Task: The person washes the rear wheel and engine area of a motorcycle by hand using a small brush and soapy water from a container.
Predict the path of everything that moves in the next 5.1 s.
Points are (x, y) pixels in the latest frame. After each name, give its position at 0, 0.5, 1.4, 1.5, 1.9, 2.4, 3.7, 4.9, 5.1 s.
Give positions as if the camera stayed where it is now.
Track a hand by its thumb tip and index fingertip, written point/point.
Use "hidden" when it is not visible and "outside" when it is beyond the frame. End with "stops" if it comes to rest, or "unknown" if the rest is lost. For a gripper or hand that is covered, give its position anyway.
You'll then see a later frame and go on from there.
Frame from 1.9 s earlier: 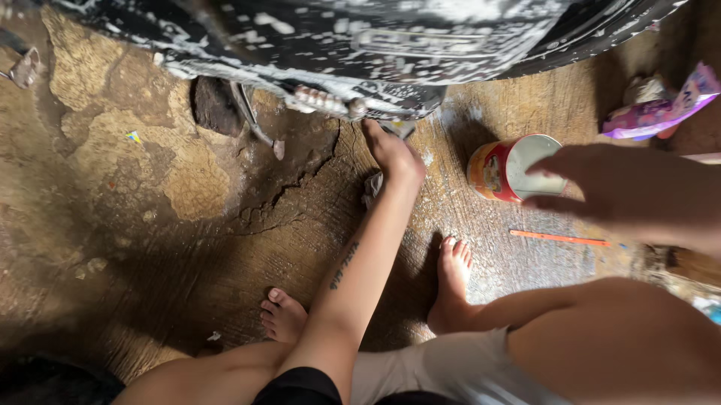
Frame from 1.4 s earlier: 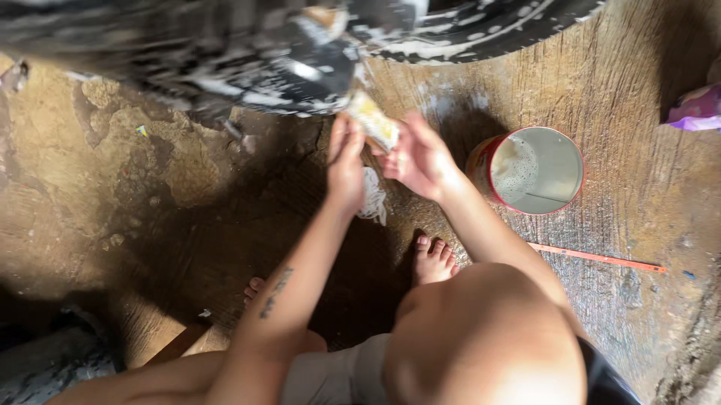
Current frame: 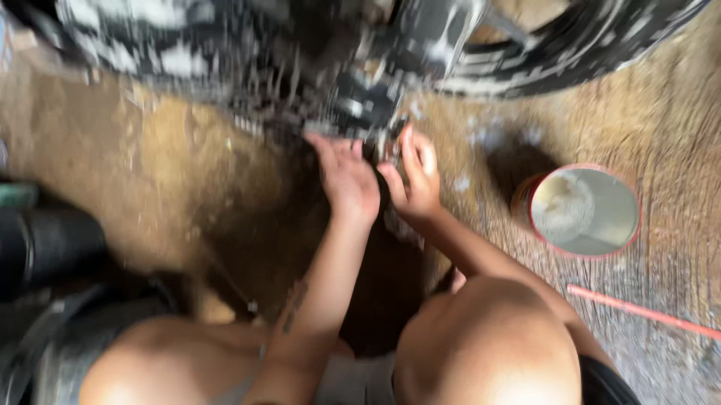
small scrub brush with white and yellow bristles: (389, 144) (381, 145) (423, 107) (443, 106) (590, 72) (577, 69) (531, 105) (589, 185) (569, 133)
black motorcycle rear wheel: (530, 34) (530, 34) (530, 34) (530, 34) (544, 52) (541, 51) (544, 57) (535, 61) (543, 62)
left hand: (308, 141)/(335, 133) (333, 140)/(297, 128) (304, 145)/(340, 132) (337, 144)/(369, 130) (381, 87)/(390, 80) (426, 107)/(425, 102) (487, 106)/(434, 99) (477, 138)/(464, 91) (476, 133)/(450, 93)
right hand: (384, 159)/(414, 119) (371, 171)/(394, 135) (407, 130)/(446, 90) (433, 128)/(472, 88) (592, 108)/(620, 65) (603, 98)/(616, 60) (554, 115)/(562, 69) (584, 192)/(611, 182) (563, 154)/(589, 149)

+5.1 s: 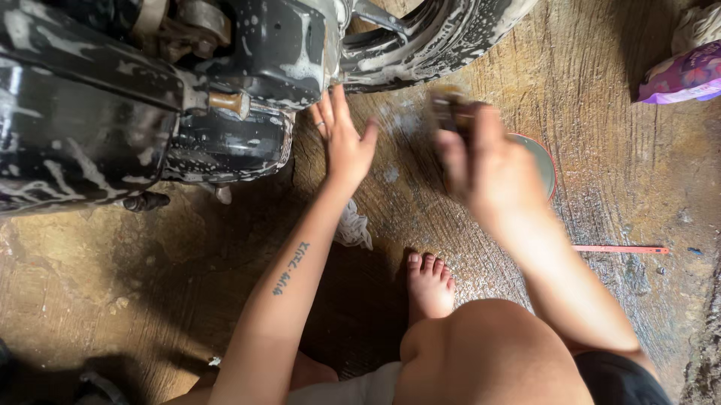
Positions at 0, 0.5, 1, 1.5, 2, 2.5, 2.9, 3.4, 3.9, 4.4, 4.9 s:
small scrub brush with white and yellow bristles: (451, 113) (374, 49) (393, 18) (379, 5) (382, 18) outside outside (388, 60) (389, 6) (387, 23) (370, 30)
black motorcycle rear wheel: (415, 34) (442, 25) outside outside outside outside outside outside outside (448, 0) outside
left hand: (377, 118)/(337, 82) (352, 130)/(341, 107) (364, 110)/(354, 91) (358, 117)/(335, 99) (358, 106)/(326, 76) (379, 106)/(354, 73) (387, 109)/(371, 60) (386, 102)/(380, 54) (390, 108)/(363, 72) (393, 96)/(372, 71) (322, 91)/(311, 93)
right hand: (449, 138)/(474, 124) (375, 83)/(394, 30) (381, 65)/(404, 1) (360, 53)/outside (365, 53)/outside (359, 36)/outside (383, 55)/outside (392, 97)/(416, 37) (364, 25)/outside (371, 27)/(389, 13) (369, 58)/(392, 22)

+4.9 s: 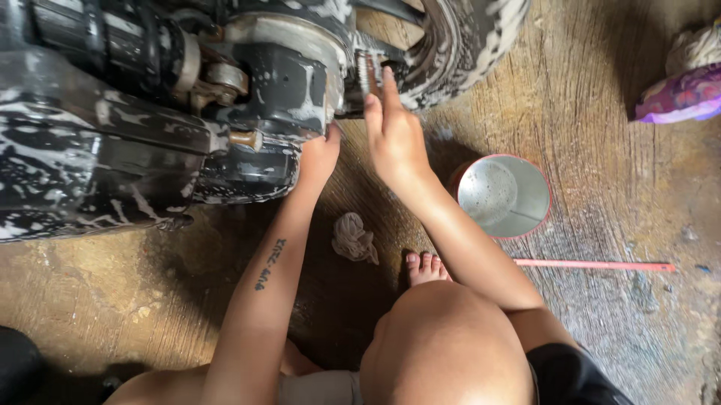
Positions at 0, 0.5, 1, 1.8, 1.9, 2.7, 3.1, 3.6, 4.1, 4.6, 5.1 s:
small scrub brush with white and yellow bristles: (371, 74) (373, 72) (399, 53) (394, 55) (407, 80) (394, 58) (387, 49) (411, 60) (391, 48) (415, 59) (383, 39)
black motorcycle rear wheel: (428, 43) (435, 51) (453, 49) (453, 38) (454, 40) (447, 41) (446, 40) (453, 37) (449, 45) (457, 37) (463, 24)
left hand: (333, 119)/(324, 120) (336, 115)/(324, 106) (377, 137)/(378, 119) (407, 128)/(388, 89) (398, 135)/(385, 93) (398, 132)/(385, 88) (402, 130)/(390, 83) (411, 131)/(401, 78) (413, 129)/(402, 72) (398, 152)/(372, 94) (380, 148)/(360, 89)
right hand: (369, 98)/(391, 66) (365, 88)/(387, 63) (380, 55)/(413, 30) (388, 85)/(421, 44) (414, 105)/(422, 76) (403, 61)/(390, 57) (401, 55)/(387, 61) (428, 65)/(406, 57) (411, 66)/(387, 71) (427, 102)/(440, 60) (379, 85)/(393, 24)

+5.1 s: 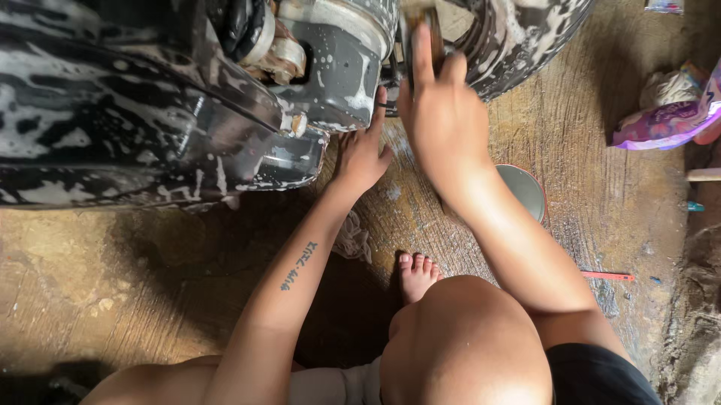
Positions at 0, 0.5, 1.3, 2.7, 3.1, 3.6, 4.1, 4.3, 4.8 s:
small scrub brush with white and yellow bristles: (419, 43) (428, 43) (418, 43) (419, 39) (425, 90) (437, 65) (442, 39) (432, 46) (432, 55)
black motorcycle rear wheel: (482, 38) (494, 46) (479, 53) (473, 47) (476, 52) (482, 53) (483, 38) (480, 45) (481, 43)
left hand: (388, 150)/(376, 90) (385, 156)/(374, 140) (369, 149)/(360, 119) (381, 153)/(364, 124) (393, 152)/(379, 104) (423, 144)/(417, 107) (393, 107)/(390, 84) (398, 104)/(387, 83) (398, 107)/(421, 116)
right hand: (408, 87)/(433, 29) (409, 75)/(441, 20) (395, 75)/(427, 23) (390, 79)/(426, 28) (449, 109)/(416, 102) (462, 77)/(425, 77) (466, 55)/(416, 68) (459, 51)/(411, 56) (455, 63)/(406, 79)

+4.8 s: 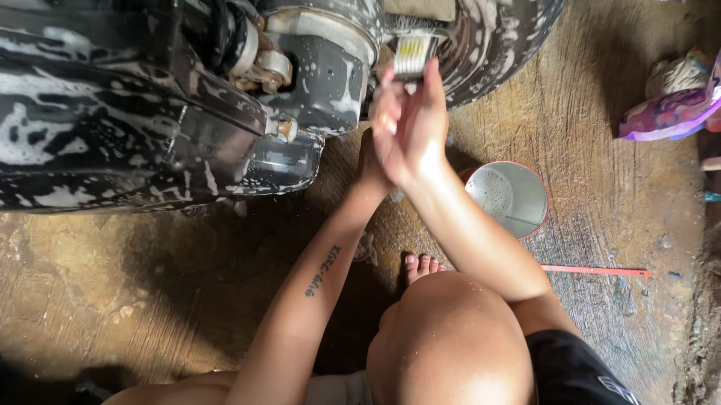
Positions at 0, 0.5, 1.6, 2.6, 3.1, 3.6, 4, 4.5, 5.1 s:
small scrub brush with white and yellow bristles: (413, 56) (421, 72) (415, 55) (416, 45) (413, 57) (413, 51) (410, 62) (399, 62) (394, 65)
left hand: (390, 109)/(413, 116) (394, 117)/(407, 122) (399, 117)/(409, 117) (406, 118)/(409, 113) (413, 133)/(412, 117) (412, 140)/(394, 108) (401, 142)/(393, 88) (399, 150)/(388, 123) (387, 160)/(378, 114)
right hand: (437, 63)/(390, 80) (446, 90)/(404, 99) (438, 68)/(394, 86) (441, 36)/(403, 54) (437, 60)/(395, 78) (435, 49)/(402, 67) (401, 90)/(433, 50) (378, 77)/(412, 54) (384, 60)/(391, 58)

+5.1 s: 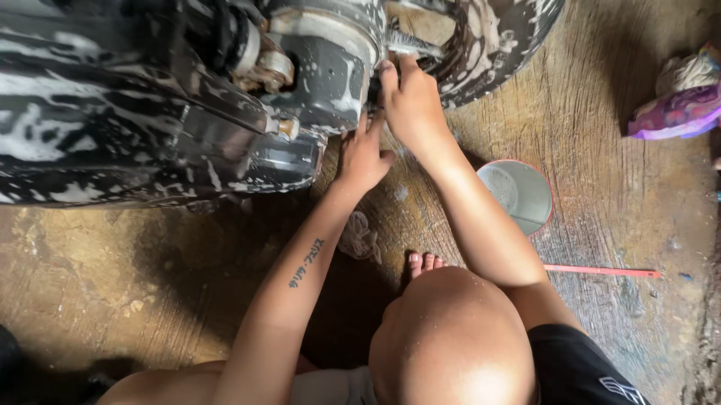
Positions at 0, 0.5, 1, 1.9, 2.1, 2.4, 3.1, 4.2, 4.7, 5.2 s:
small scrub brush with white and yellow bristles: (394, 61) (397, 62) (406, 56) (424, 19) (431, 25) (426, 38) (412, 102) (408, 66) (391, 51) (393, 49)
black motorcycle rear wheel: (464, 43) (467, 34) (472, 43) (485, 23) (491, 17) (498, 15) (486, 30) (461, 38) stops
left hand: (389, 156)/(380, 110) (393, 150)/(381, 102) (398, 153)/(388, 105) (449, 124)/(438, 120) (446, 128)/(430, 91) (428, 142)/(422, 80) (407, 107)/(428, 121) (426, 125)/(421, 116) (432, 132)/(422, 117) (434, 121)/(426, 101)
right hand: (385, 55)/(392, 54) (389, 73)/(394, 61) (426, 55)/(400, 71) (411, 56)/outside (422, 64)/(449, 10) (438, 32)/(426, 52) (438, 122)/(412, 120) (424, 76)/(403, 70) (403, 54)/(392, 55) (407, 50)/(393, 46)

